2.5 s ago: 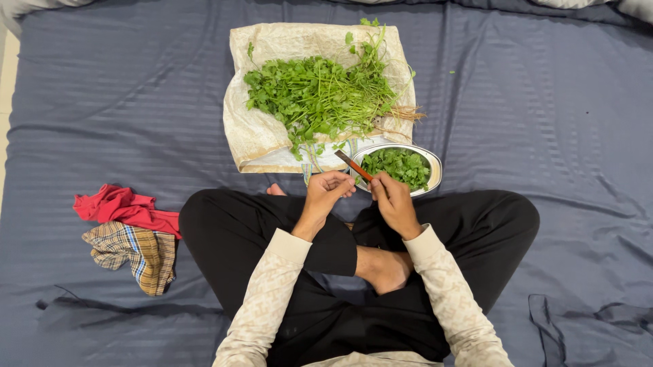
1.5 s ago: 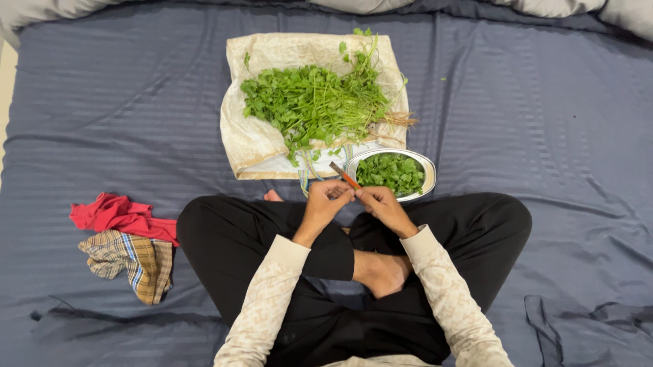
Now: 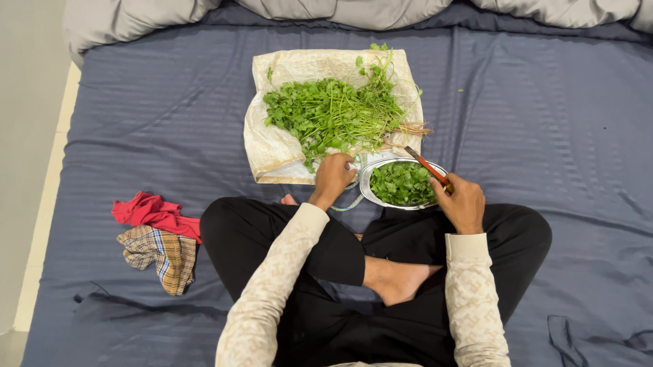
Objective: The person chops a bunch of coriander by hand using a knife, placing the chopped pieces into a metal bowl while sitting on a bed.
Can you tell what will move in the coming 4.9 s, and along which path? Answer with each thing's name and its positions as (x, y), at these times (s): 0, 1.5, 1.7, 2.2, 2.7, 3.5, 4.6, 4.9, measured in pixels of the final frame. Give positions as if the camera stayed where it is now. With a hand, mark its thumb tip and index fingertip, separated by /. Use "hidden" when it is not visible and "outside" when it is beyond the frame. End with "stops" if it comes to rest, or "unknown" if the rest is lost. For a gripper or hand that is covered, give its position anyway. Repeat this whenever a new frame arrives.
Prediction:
knife with red and yellow handle: (435, 172) (421, 163) (415, 158) (337, 120) (381, 105) (368, 107) (364, 132) (348, 155)
left hand: (354, 166)/(350, 156) (295, 103)/(294, 96) (293, 79)/(292, 78) (279, 88)/(281, 84) (329, 138)/(333, 131) (303, 115)/(307, 110) (318, 140)/(311, 138) (305, 140)/(300, 135)
right hand: (431, 179)/(444, 182) (422, 169)/(428, 174) (414, 167)/(412, 175) (331, 137)/(331, 127) (360, 120)/(363, 114) (356, 127)/(356, 126) (371, 139)/(365, 152) (353, 156)/(348, 168)

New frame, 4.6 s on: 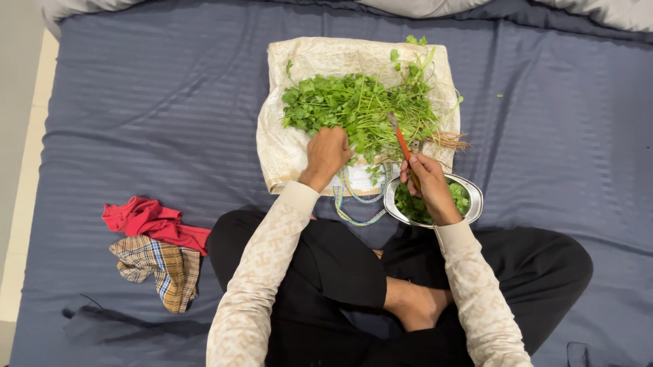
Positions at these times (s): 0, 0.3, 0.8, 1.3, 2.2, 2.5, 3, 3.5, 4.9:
knife with red and yellow handle: (404, 148) (384, 171) (370, 191) (373, 191) (419, 176) (430, 192) (426, 207) (422, 208) (463, 192)
small coriander sprig: hidden hidden (333, 165) (329, 165) (388, 193) (409, 209) (417, 196) (417, 202) hidden
left hand: (351, 151)/(344, 149) (338, 150)/(333, 146) (340, 153)/(333, 150) (340, 154)/(337, 150) (381, 186)/(386, 186) (404, 214)/(405, 215) (407, 202)/(409, 201) (408, 204)/(409, 205) (397, 200)/(397, 199)
right hand: (412, 156)/(403, 169) (390, 172)/(384, 185) (371, 188)/(370, 198) (369, 179)/(370, 190) (396, 202)/(395, 186) (414, 220)/(414, 214) (432, 203)/(420, 215) (421, 210)/(419, 222) (449, 201)/(449, 198)

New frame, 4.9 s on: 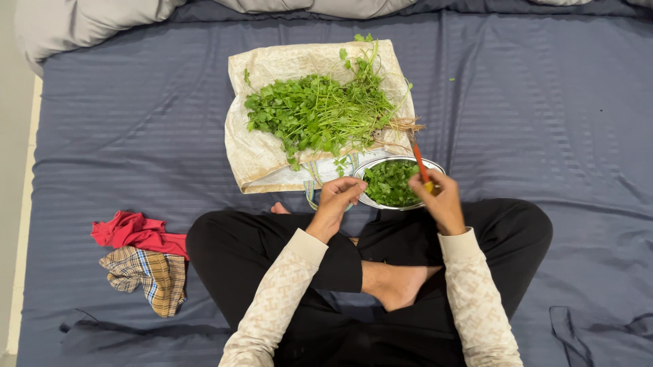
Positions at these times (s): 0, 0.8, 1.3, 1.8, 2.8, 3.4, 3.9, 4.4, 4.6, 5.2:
knife with red and yellow handle: (422, 169) (396, 180) (376, 192) (377, 190) (399, 172) (415, 170) (389, 177) (388, 183) (391, 181) (383, 187)
left hand: (363, 186)/(364, 185) (364, 193)/(365, 191) (359, 189)/(362, 187) (362, 190)/(366, 189) (359, 188)/(361, 185) (355, 185)/(358, 182) (367, 192)/(371, 187) (367, 192)/(370, 189) (369, 195)/(371, 193) (371, 203)/(374, 204)
right hand: (409, 180)/(411, 178) (379, 194)/(379, 192) (377, 193)/(373, 205) (373, 195)/(371, 206) (397, 182)/(403, 196) (419, 175)/(425, 178) (378, 191)/(380, 190) (374, 197)/(376, 196) (378, 196)/(380, 195) (377, 207)/(378, 205)

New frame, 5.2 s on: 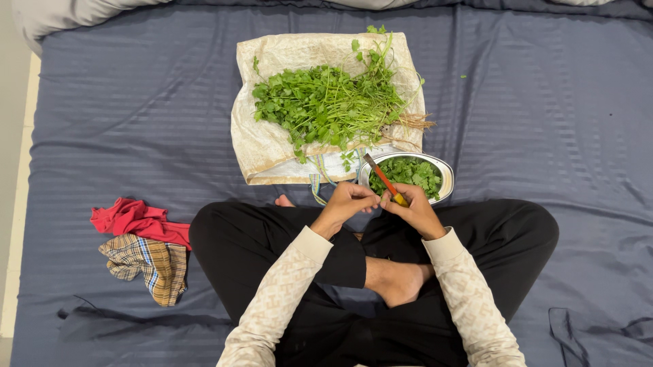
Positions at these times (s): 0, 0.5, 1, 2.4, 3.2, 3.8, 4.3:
knife with red and yellow handle: (389, 185) (396, 177) (379, 181) (436, 163) (417, 165) (325, 135) (313, 139)
left hand: (375, 200)/(378, 201) (371, 189)/(373, 187) (374, 189)/(375, 187) (344, 172)/(345, 159) (282, 97)/(278, 95) (268, 81)/(268, 84) (269, 81)/(262, 85)
right hand: (382, 204)/(383, 202) (390, 191)/(387, 192) (382, 191)/(385, 207) (446, 172)/(443, 179) (430, 172)/(427, 175) (326, 131)/(321, 137) (316, 140)/(314, 146)

